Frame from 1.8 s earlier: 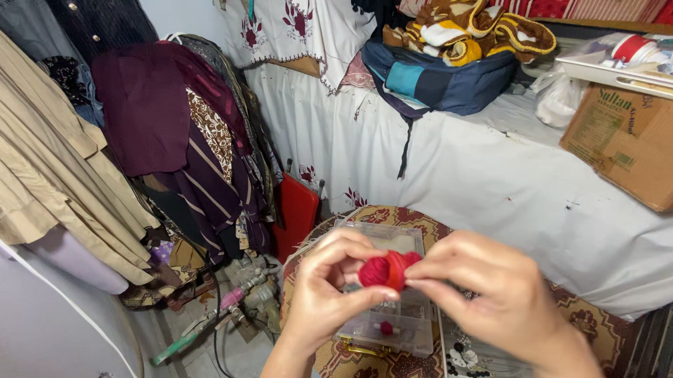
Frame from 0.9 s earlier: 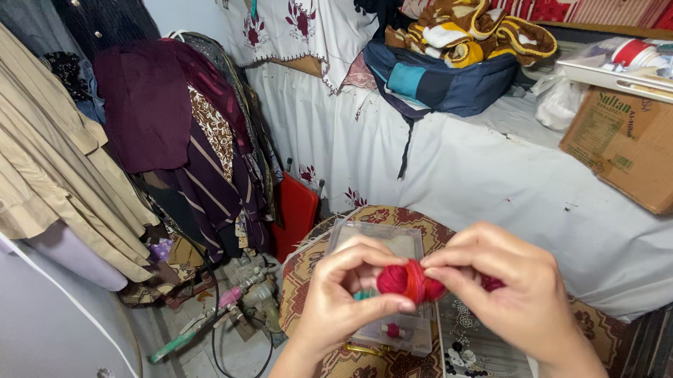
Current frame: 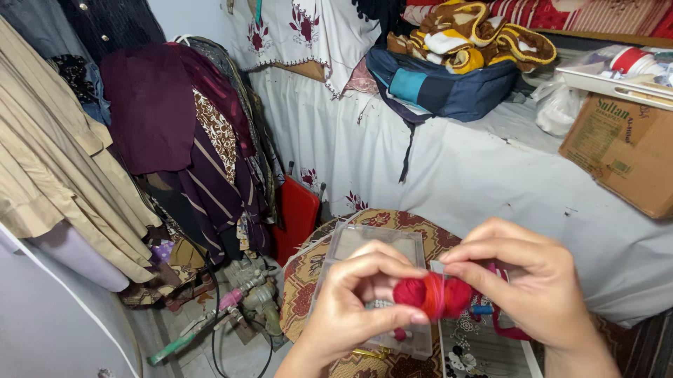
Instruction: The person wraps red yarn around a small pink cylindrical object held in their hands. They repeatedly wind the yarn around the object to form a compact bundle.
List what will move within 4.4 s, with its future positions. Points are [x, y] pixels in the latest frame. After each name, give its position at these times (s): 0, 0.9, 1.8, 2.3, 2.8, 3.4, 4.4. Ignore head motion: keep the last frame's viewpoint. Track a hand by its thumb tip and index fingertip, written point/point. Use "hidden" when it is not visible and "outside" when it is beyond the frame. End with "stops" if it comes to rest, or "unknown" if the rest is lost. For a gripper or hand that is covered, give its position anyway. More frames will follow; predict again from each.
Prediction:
red and pink yarn bundle: [432, 296] [417, 278] [390, 246] [419, 288] [408, 274] [382, 246] [427, 295]
left hand: [420, 319]/[419, 278] [405, 300]/[401, 255] [380, 270]/[374, 233] [400, 308]/[403, 268] [403, 293]/[404, 258] [380, 266]/[372, 234] [415, 318]/[415, 274]
right hand: [456, 270]/[452, 256] [435, 270]/[426, 254] [407, 286]/[404, 274] [432, 260]/[421, 246] [435, 274]/[431, 259] [416, 289]/[415, 272] [436, 265]/[431, 251]

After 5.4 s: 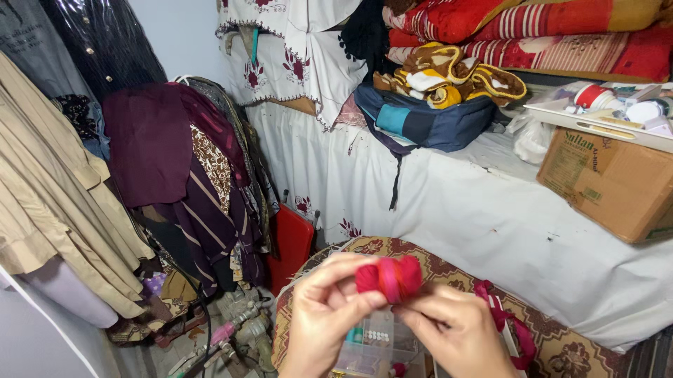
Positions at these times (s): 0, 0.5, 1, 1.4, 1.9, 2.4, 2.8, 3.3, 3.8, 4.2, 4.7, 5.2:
red and pink yarn bundle: [389, 279] [415, 322] [375, 260] [418, 320] [400, 299] [380, 270] [415, 323] [397, 283] [398, 279] [422, 321] [382, 261] [409, 305]
left hand: [377, 299]/[373, 265] [395, 339]/[401, 300] [371, 282]/[365, 246] [398, 340]/[400, 298] [395, 326]/[392, 285] [376, 295]/[366, 258] [398, 346]/[399, 301] [391, 307]/[388, 271] [389, 301]/[380, 262] [408, 343]/[409, 301] [379, 283]/[369, 251] [392, 327]/[391, 287]
right hand: [407, 316]/[402, 302] [429, 289]/[419, 273] [410, 309]/[403, 293] [416, 287]/[406, 270] [429, 300]/[427, 283] [404, 323]/[403, 306] [441, 293]/[433, 273] [427, 305]/[424, 287] [408, 311]/[405, 294] [446, 294]/[442, 284] [411, 314]/[413, 301] [428, 301]/[419, 284]

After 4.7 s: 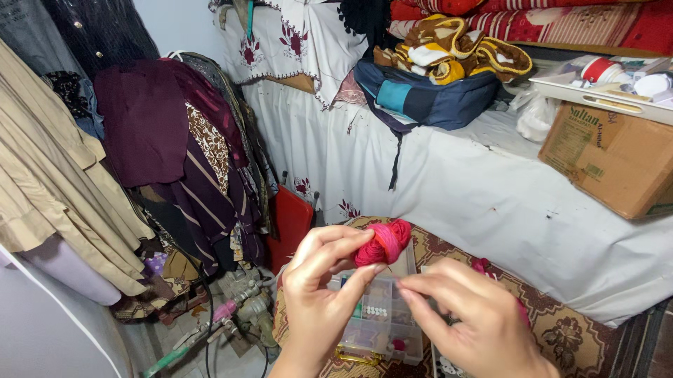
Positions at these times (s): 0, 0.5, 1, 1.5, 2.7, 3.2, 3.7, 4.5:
red and pink yarn bundle: [383, 243] [410, 287] [413, 283] [379, 245] [406, 301] [426, 310] [392, 255] [415, 273]
left hand: [379, 265]/[368, 232] [392, 308]/[392, 269] [398, 307]/[402, 268] [372, 266]/[366, 233] [390, 323]/[387, 278] [411, 335]/[412, 288] [389, 275]/[382, 243] [408, 298]/[401, 263]
right hand: [411, 296]/[414, 282] [428, 283]/[420, 266] [450, 276]/[447, 261] [400, 290]/[399, 279] [422, 284]/[414, 264] [452, 287]/[449, 274] [428, 302]/[426, 284] [447, 289]/[451, 271]

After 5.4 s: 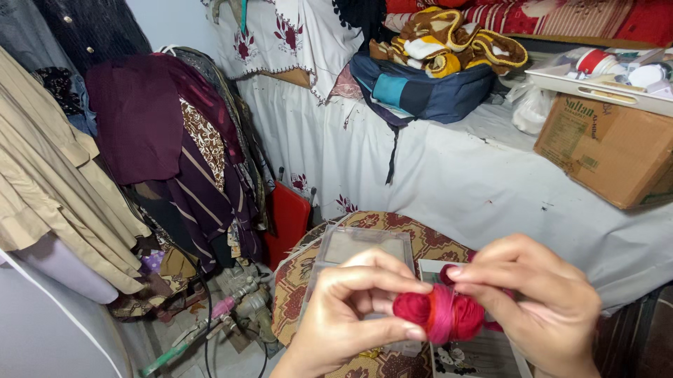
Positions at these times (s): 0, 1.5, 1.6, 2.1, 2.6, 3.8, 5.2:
red and pink yarn bundle: [439, 314] [432, 309] [430, 311] [405, 271] [390, 254] [413, 286] [376, 239]
left hand: [418, 335]/[422, 289] [415, 334]/[416, 286] [409, 332]/[412, 286] [398, 293]/[393, 257] [379, 279]/[370, 242] [407, 308]/[407, 269] [371, 261]/[366, 230]
right hand: [461, 282]/[461, 264] [449, 278]/[446, 262] [437, 272]/[431, 257] [436, 291]/[436, 274] [409, 294]/[405, 281] [436, 274]/[433, 259] [423, 281]/[421, 268]

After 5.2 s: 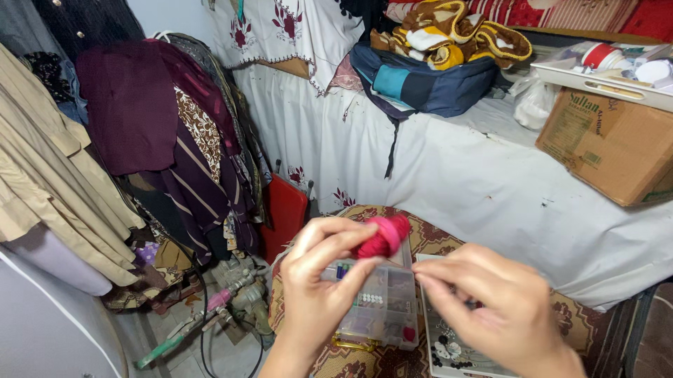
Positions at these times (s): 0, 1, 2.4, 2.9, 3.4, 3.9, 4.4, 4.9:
red and pink yarn bundle: [382, 237] [425, 294] [425, 286] [426, 290] [391, 241] [402, 252] [435, 316] [385, 248]
left hand: [377, 259]/[372, 227] [408, 315]/[408, 271] [408, 307]/[408, 266] [414, 312]/[416, 272] [388, 261]/[380, 229] [393, 276]/[386, 237] [413, 338]/[420, 293] [380, 270]/[372, 238]
right hand: [429, 280]/[428, 267] [440, 275]/[428, 256] [431, 272]/[427, 254] [453, 271]/[450, 260] [427, 289]/[431, 278] [419, 289]/[414, 275] [450, 273]/[447, 261] [428, 294]/[430, 281]

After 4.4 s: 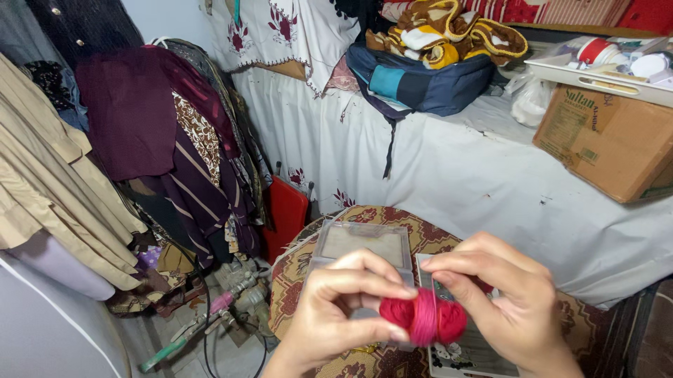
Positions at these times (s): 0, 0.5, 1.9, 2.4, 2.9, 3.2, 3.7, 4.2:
red and pink yarn bundle: [423, 317] [372, 248] [359, 229] [393, 263] [423, 310] [385, 258] [412, 313] [390, 274]
left hand: [401, 339]/[407, 293] [368, 270]/[359, 238] [355, 250]/[345, 220] [381, 284]/[377, 247] [405, 328]/[410, 288] [374, 280]/[369, 246] [386, 327]/[396, 288] [382, 295]/[382, 261]
right hand: [438, 273]/[434, 260] [416, 294]/[417, 281] [400, 295]/[399, 283] [409, 284]/[401, 264] [434, 275]/[429, 266] [403, 288]/[402, 275] [416, 275]/[408, 264] [421, 298]/[418, 282]

